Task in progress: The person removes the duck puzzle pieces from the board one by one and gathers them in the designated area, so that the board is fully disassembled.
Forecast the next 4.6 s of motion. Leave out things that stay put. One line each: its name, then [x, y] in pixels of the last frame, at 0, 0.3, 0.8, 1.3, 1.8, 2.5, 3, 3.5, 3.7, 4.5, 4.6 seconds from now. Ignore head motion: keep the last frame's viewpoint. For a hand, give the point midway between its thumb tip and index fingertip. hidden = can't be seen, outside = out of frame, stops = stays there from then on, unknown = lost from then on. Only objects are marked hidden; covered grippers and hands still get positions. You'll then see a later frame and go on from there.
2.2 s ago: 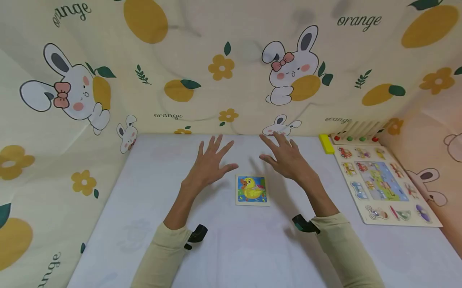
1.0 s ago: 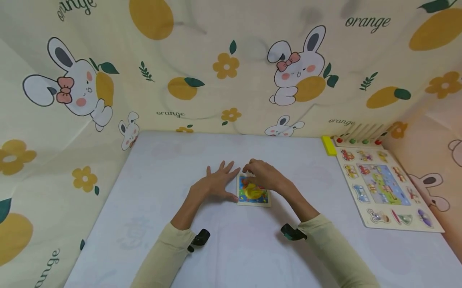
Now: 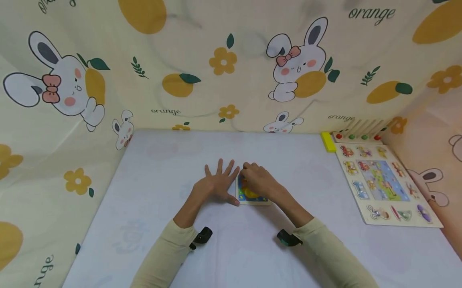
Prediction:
blue corner puzzle piece with orange beak: hidden hidden hidden hidden hidden [242, 178] [247, 171] [272, 149] [280, 151] [278, 167] [278, 167]
right hand: [245, 183] [245, 181] [246, 182] [246, 183] [246, 181] [246, 177] [252, 173] [277, 153] [286, 154] [282, 170] [282, 169]

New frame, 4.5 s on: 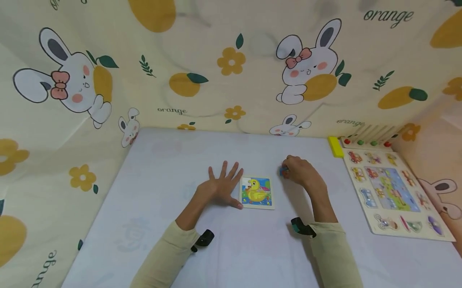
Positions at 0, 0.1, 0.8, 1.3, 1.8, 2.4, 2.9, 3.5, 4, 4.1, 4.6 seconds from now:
right hand: [287, 173] [288, 173] [288, 174] [288, 172] [277, 173] [260, 182] [258, 185] [257, 185] [258, 184] [258, 185] [257, 180]

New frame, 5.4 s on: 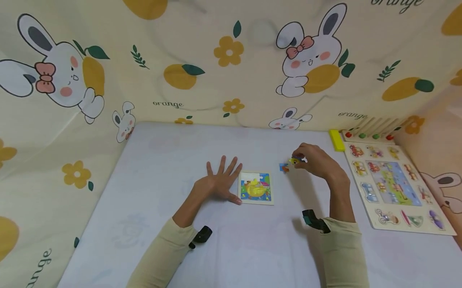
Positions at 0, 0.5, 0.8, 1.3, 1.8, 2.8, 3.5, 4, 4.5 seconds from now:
right hand: [297, 163] [297, 169] [297, 169] [295, 169] [295, 169] [289, 163] [269, 178] [267, 175] [267, 180]

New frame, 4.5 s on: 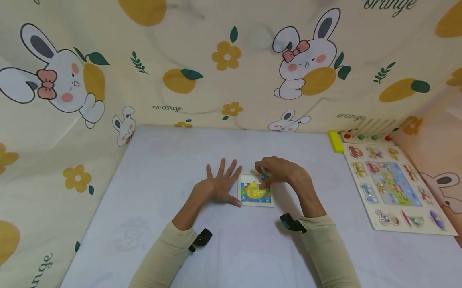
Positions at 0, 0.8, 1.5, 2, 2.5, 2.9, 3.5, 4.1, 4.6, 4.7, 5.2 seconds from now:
blue and green corner puzzle piece: [265, 176] [267, 169] [309, 162] [307, 168] [306, 168] [305, 169] [305, 169] [305, 173] stops
right hand: [267, 182] [267, 175] [309, 165] [309, 171] [307, 172] [307, 171] [305, 171] [304, 172] [279, 170] [274, 170] [251, 185]

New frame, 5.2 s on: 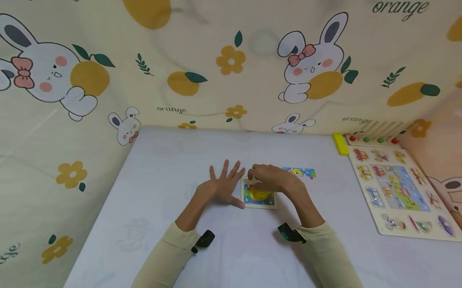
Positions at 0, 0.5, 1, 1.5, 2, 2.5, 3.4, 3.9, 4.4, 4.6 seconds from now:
blue edge puzzle piece with duck breast: [247, 191] [247, 191] [248, 190] [248, 189] [272, 178] [290, 180] stops
right hand: [255, 187] [254, 195] [250, 186] [252, 190] [278, 182] [297, 185] [297, 184] [285, 179] [265, 191] [264, 194]

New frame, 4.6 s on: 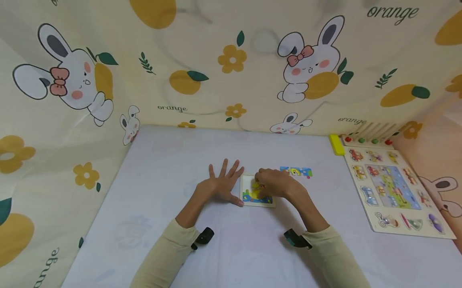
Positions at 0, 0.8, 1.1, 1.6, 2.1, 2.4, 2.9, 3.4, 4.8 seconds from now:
yellow duck body puzzle piece: [257, 188] [256, 186] [256, 184] [294, 179] [299, 181] stops
right hand: [262, 192] [259, 188] [259, 185] [297, 175] [305, 176] [304, 176] [308, 188] stops

